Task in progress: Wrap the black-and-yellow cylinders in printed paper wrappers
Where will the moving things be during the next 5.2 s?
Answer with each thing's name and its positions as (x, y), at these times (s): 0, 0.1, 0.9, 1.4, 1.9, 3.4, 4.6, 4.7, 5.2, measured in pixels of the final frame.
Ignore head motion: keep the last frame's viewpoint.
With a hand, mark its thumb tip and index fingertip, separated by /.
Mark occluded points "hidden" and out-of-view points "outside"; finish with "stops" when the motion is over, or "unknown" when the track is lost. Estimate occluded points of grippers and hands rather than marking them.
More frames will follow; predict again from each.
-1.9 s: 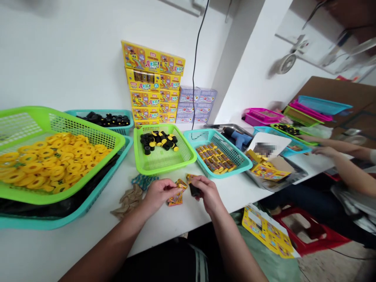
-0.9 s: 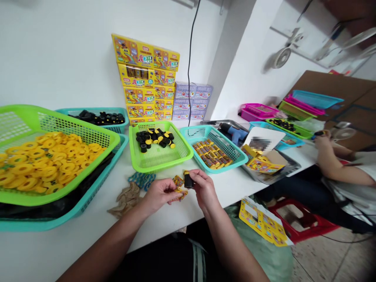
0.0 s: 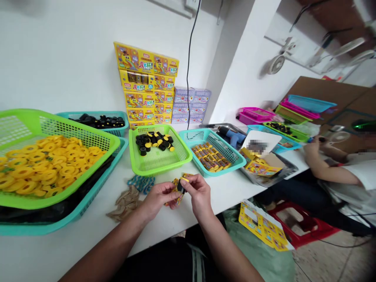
black-and-yellow cylinder: (182, 186) (181, 186) (179, 188) (173, 187) (174, 191) (170, 184) stops
yellow printed wrapper: (177, 192) (177, 192) (175, 196) (172, 192) (172, 195) (170, 182) stops
left hand: (182, 193)/(177, 197) (182, 193)/(178, 196) (179, 191)/(177, 192) (180, 191)/(171, 192) (173, 185)/(176, 187) (169, 178)/(170, 178) (170, 178)/(173, 180) stops
right hand: (182, 181)/(187, 183) (182, 181)/(187, 182) (179, 185)/(185, 188) (175, 183)/(176, 184) (176, 186)/(173, 180) (173, 190)/(171, 180) stops

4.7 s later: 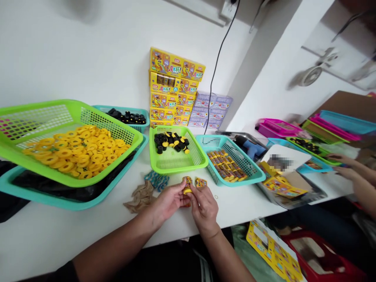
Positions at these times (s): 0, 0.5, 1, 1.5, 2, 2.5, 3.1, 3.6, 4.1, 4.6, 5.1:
left hand: (186, 180)/(189, 184) (186, 181)/(190, 184) (188, 183)/(188, 187) (188, 183)/(182, 188) (188, 184)/(184, 188) (188, 183)/(187, 187) (188, 182)/(190, 185) (189, 184)/(190, 188) (188, 184)/(186, 183) (186, 182)/(189, 183) (189, 183)/(191, 187)
right hand: (192, 194)/(190, 185) (190, 195)/(191, 184) (190, 196)/(188, 187) (191, 197)/(186, 193) (190, 198)/(185, 193) (189, 196)/(189, 187) (191, 195)/(192, 186) (191, 195)/(189, 188) stops

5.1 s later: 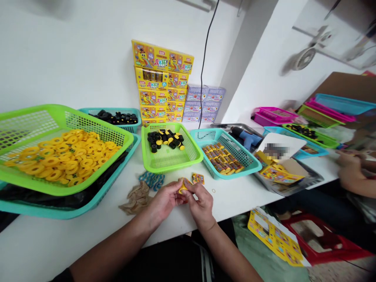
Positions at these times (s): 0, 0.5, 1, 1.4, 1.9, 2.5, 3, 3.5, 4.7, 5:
black-and-yellow cylinder: (183, 187) (182, 189) (185, 186) (180, 193) (210, 147) hidden hidden hidden hidden hidden
yellow printed wrapper: (182, 184) (182, 185) (185, 184) (180, 191) (210, 147) hidden hidden hidden hidden hidden
yellow printed wrapper: hidden hidden hidden hidden (184, 194) (180, 192) (178, 187) (179, 186) (183, 186) (182, 186)
left hand: (183, 180)/(186, 184) (182, 178)/(181, 184) (184, 182)/(183, 183) (185, 182)/(179, 192) (183, 178)/(181, 187) (182, 184)/(176, 189) (181, 190)/(174, 190) (184, 184)/(176, 186) (149, 188)/(148, 191) (178, 189)/(175, 186)
right hand: (186, 190)/(184, 187) (186, 191)/(182, 184) (185, 192)/(186, 186) (183, 195)/(180, 189) (207, 151)/(210, 149) (199, 134)/(201, 133) (198, 177)/(199, 182) (181, 188)/(183, 183) (186, 187)/(184, 190) (186, 187)/(187, 193)

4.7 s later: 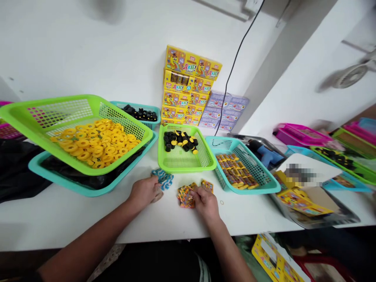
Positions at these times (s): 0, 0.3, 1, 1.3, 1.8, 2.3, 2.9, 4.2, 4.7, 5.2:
black-and-yellow cylinder: hidden hidden hidden hidden hidden (194, 150) (192, 153) (202, 198) (201, 196) (205, 195)
yellow printed wrapper: (191, 190) (191, 190) (188, 189) (185, 186) (183, 181) (185, 182) (185, 183) (191, 195) stops
left hand: (158, 185)/(156, 188) (186, 192)/(184, 189) (187, 183)/(181, 193) (185, 180)/(181, 189) (183, 176)/(178, 185) (189, 182)/(181, 187) (189, 184)/(181, 186) (195, 201)/(190, 195) (193, 196)/(189, 193) (191, 193)/(187, 190)
right hand: (194, 192)/(191, 195) (194, 192)/(194, 198) (206, 178)/(204, 180) (191, 187)/(195, 179) (194, 195)/(196, 194) (194, 153)/(195, 149) (187, 156)/(191, 154) (198, 206)/(198, 197) (197, 203)/(198, 196) (199, 200)/(204, 194)

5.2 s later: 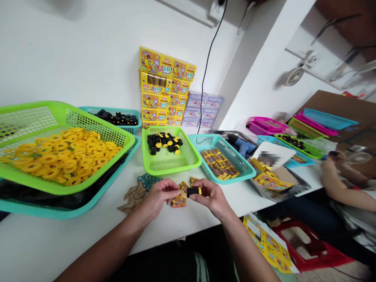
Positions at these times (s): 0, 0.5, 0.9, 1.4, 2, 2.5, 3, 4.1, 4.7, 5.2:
black-and-yellow cylinder: (194, 191) (192, 196) (190, 197) (190, 196) (189, 199) (190, 201) (188, 201) (184, 202) (191, 199) (182, 197)
yellow printed wrapper: (180, 193) (179, 197) (178, 197) (178, 197) (178, 198) (179, 198) (177, 199) (176, 200) (179, 202) (179, 202)
left hand: (181, 192)/(177, 190) (180, 190)/(176, 190) (181, 190)/(177, 191) (181, 189)/(177, 191) (182, 190)/(177, 192) (183, 190)/(178, 192) (181, 189)/(177, 191) (182, 189)/(178, 192) (189, 206)/(190, 198) (186, 198)/(184, 197)
right hand: (189, 197)/(193, 191) (188, 203)/(191, 193) (188, 203)/(188, 195) (188, 203)/(191, 194) (188, 205)/(190, 196) (188, 207)/(189, 198) (186, 202)/(188, 198) (179, 207)/(177, 196) (186, 200)/(187, 198) (184, 187)/(179, 192)

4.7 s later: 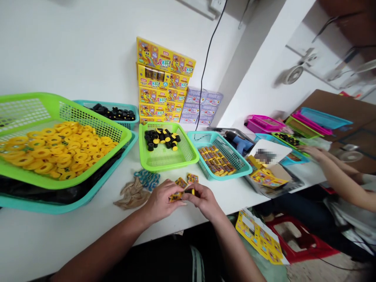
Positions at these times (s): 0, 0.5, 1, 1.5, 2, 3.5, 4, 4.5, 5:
black-and-yellow cylinder: (187, 194) (179, 192) (178, 197) (180, 194) (178, 188) (190, 188) (192, 187) (193, 189) (193, 191)
yellow printed wrapper: (176, 197) (175, 197) (177, 200) (177, 197) (176, 187) (190, 185) (192, 184) (193, 186) (193, 188)
left hand: (186, 201)/(187, 193) (183, 193)/(180, 192) (180, 189)/(177, 192) (180, 188)/(178, 190) (178, 185)/(175, 189) (187, 181)/(190, 181) (189, 181)/(191, 181) (191, 183)/(194, 184) (192, 184)/(195, 185)
right hand: (183, 196)/(184, 194) (180, 182)/(176, 187) (179, 192)/(178, 188) (182, 195)/(182, 183) (177, 193)/(177, 187) (190, 195)/(193, 185) (195, 195)/(195, 185) (197, 196)/(195, 189) (196, 195)/(194, 188)

